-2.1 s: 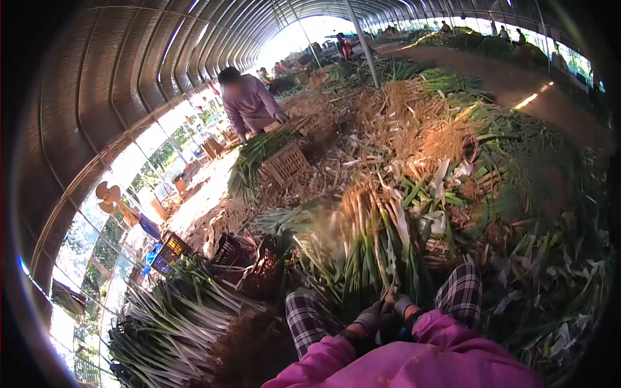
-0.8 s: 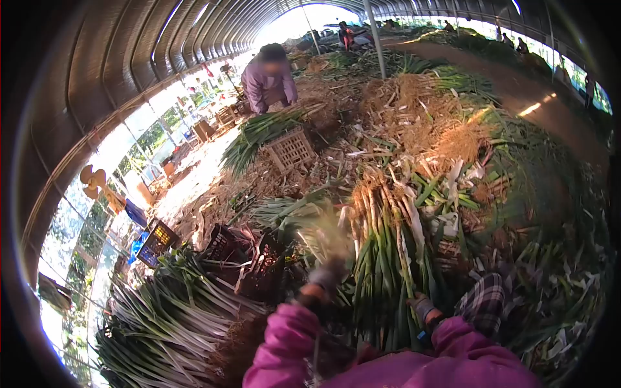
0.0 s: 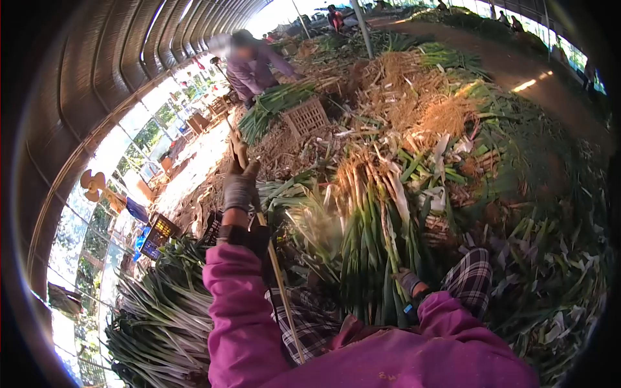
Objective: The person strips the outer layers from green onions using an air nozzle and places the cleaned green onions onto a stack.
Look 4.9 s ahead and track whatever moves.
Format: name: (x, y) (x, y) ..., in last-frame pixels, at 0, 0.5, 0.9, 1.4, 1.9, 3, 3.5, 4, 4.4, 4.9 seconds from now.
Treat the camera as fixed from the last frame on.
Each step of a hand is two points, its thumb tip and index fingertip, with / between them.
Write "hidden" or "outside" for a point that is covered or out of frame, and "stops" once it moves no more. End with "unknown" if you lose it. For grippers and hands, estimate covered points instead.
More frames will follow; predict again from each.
air nozzle with hose: (237, 147) (376, 284) (378, 285) (378, 285) (382, 285) (384, 208) (393, 237) (381, 254) (384, 247) (391, 257)
green onion: (390, 241) (386, 239) (388, 237) (390, 242) (390, 241) (394, 243) (405, 224) (448, 210) (418, 210) (410, 229)
left hand: (269, 177)/(262, 164) (376, 308)/(381, 299) (382, 306)/(374, 296) (377, 315)/(383, 307) (379, 312)/(376, 298) (390, 225)/(381, 220) (400, 252)/(394, 242) (380, 277)/(373, 264) (386, 268)/(374, 256) (393, 277)/(381, 266)
right hand: (390, 277)/(395, 273) (390, 277)/(393, 274) (390, 275)/(393, 273) (389, 274)/(396, 270) (388, 268)/(393, 265) (395, 270)/(400, 264) (408, 255)/(407, 254) (432, 228)/(437, 227) (414, 231)/(419, 233) (391, 256)/(402, 254)

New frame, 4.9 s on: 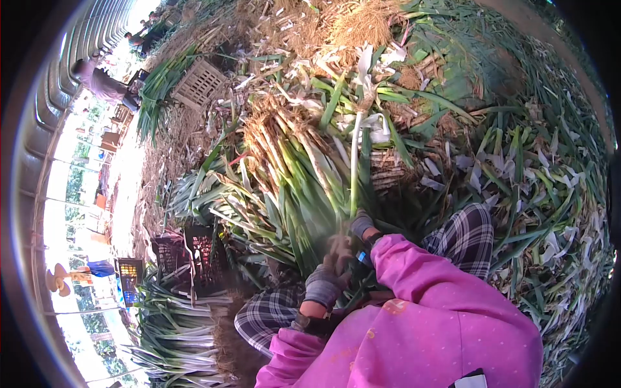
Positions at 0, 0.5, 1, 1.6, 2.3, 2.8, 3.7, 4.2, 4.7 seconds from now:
air nozzle with hose: (340, 246) (342, 247) (329, 219) (305, 171) hidden hidden hidden hidden hidden
green onion: (354, 179) (359, 184) (361, 181) (365, 184) (315, 209) (206, 209) (251, 218) (213, 217) (190, 245)
green onion: (322, 177) (331, 191) (330, 189) (337, 194) (276, 194) (213, 204) (254, 214) (226, 206) (210, 225)
left hand: (352, 274)/(332, 259) (353, 281)/(340, 266) (342, 243)/(329, 229) (317, 190)/(316, 179) (298, 227)/(298, 216) (227, 220)/(215, 209) (268, 258)/(257, 230) (245, 246)/(236, 230) (221, 382)/(181, 373)
right hand: (343, 221)/(355, 211) (348, 222)/(360, 210) (350, 227)/(363, 209) (354, 227)/(370, 206) (336, 284)/(336, 260) (299, 285)/(303, 265) (258, 183)/(245, 160) (377, 196)/(363, 134) (276, 238)/(256, 218)

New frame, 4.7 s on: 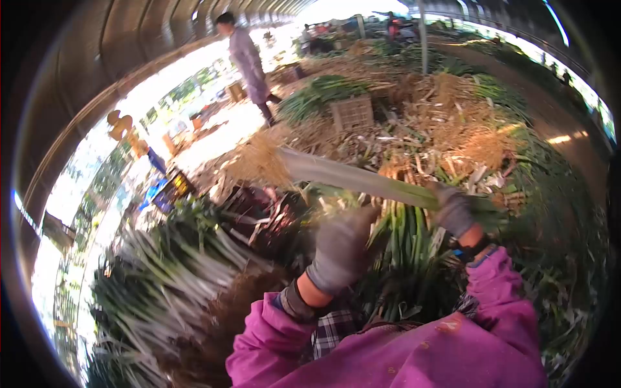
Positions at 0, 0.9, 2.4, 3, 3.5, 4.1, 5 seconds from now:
air nozzle with hose: hidden hidden (429, 227) (422, 271) (424, 266) (431, 253) (430, 230)
green onion: (374, 182) (183, 211) hidden hidden hidden hidden hidden
green onion: (371, 189) (179, 214) hidden hidden hidden hidden hidden
curved green onion: hidden hidden (430, 235) (422, 259) (429, 248) (426, 252) (425, 269)
left hand: (387, 239)/(382, 207) (216, 252)/(213, 251) (430, 240)/(427, 235) (420, 290)/(411, 278) (421, 284)/(414, 271) (430, 271)/(425, 259) (436, 246)/(436, 237)
right hand: (432, 208)/(429, 193) (348, 220)/(344, 199) (426, 251)/(435, 248) (423, 275)/(426, 269) (425, 274)/(429, 271) (414, 273)/(418, 273) (410, 297)/(415, 298)

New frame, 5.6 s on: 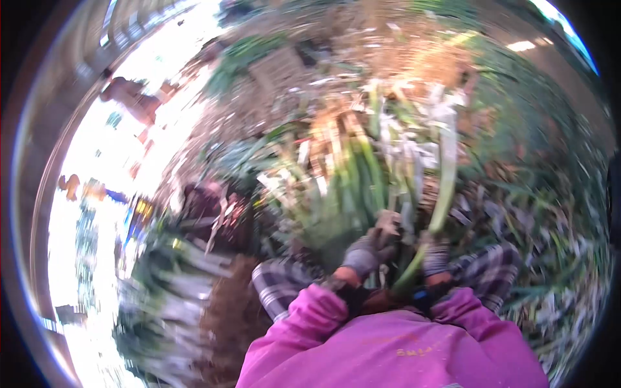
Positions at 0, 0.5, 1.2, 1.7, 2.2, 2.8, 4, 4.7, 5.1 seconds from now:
curved green onion: (443, 199) (439, 194) (405, 188) (418, 183) (412, 183) (369, 152) (472, 205) (296, 163) (309, 170)
dark red plastic basket: (215, 218) (215, 218) (211, 207) (204, 202) (213, 208) stops
left hand: (393, 248)/(379, 232) (230, 213)/(224, 211) (186, 203)/(188, 205) (181, 166)/(181, 172) (226, 209)/(223, 213) (255, 169)/(237, 163) (429, 263)/(464, 202) (315, 189)/(314, 180) (324, 190)/(321, 181)
right hand: (425, 233)/(428, 232) (421, 218)/(427, 214) (395, 214)/(398, 210) (408, 214)/(410, 210) (407, 210)/(409, 206) (368, 199)/(372, 189) (493, 218)/(495, 199) (334, 192)/(332, 184) (324, 182)/(325, 181)

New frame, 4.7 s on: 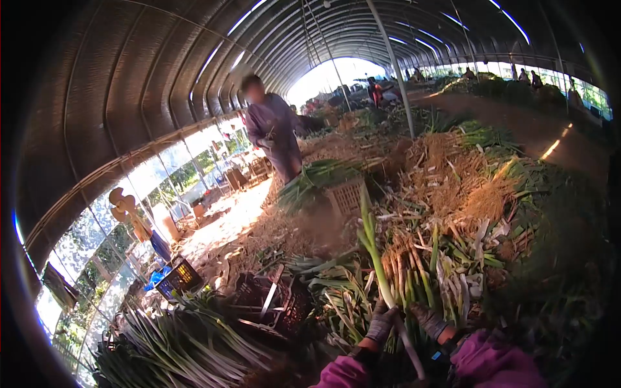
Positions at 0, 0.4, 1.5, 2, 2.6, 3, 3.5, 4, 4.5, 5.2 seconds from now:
curved green onion: (384, 286) (387, 294) (426, 293) (426, 291) (417, 288) (401, 282) (396, 287) (393, 290) (331, 284) hidden
left hand: (397, 308)/(396, 301) (397, 311)/(394, 303) (420, 328)/(417, 323) (423, 321)/(422, 315) (422, 314)/(421, 306) (413, 303)/(410, 297) (411, 301)/(409, 297) (408, 300)/(405, 295) (348, 294)/(343, 291) (328, 325)/(323, 324)
right hand: (412, 311)/(409, 305) (403, 303)/(400, 303) (419, 303)/(420, 299) (421, 304)/(419, 299) (417, 311)/(416, 302) (416, 316)/(415, 299) (416, 317)/(416, 301) (415, 318)/(415, 299) (416, 314)/(420, 293) (444, 312)/(443, 296)

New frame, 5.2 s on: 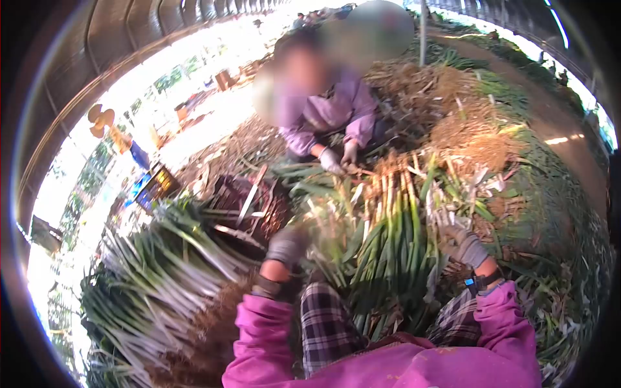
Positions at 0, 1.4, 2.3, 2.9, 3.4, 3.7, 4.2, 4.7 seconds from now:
left hand: (314, 238)/(308, 236) (194, 349)/(180, 345) (411, 284)/(412, 275) (412, 269)/(407, 265) (414, 264)/(414, 260) (413, 260)/(412, 256) (405, 263)/(403, 263) (412, 272)/(407, 264)
right hand: (442, 247)/(443, 229) (425, 256)/(422, 243) (416, 266)/(413, 253) (415, 267)/(410, 253) (389, 218)/(365, 198) (379, 173)/(376, 142) (439, 179)/(435, 160) (417, 269)/(414, 260)

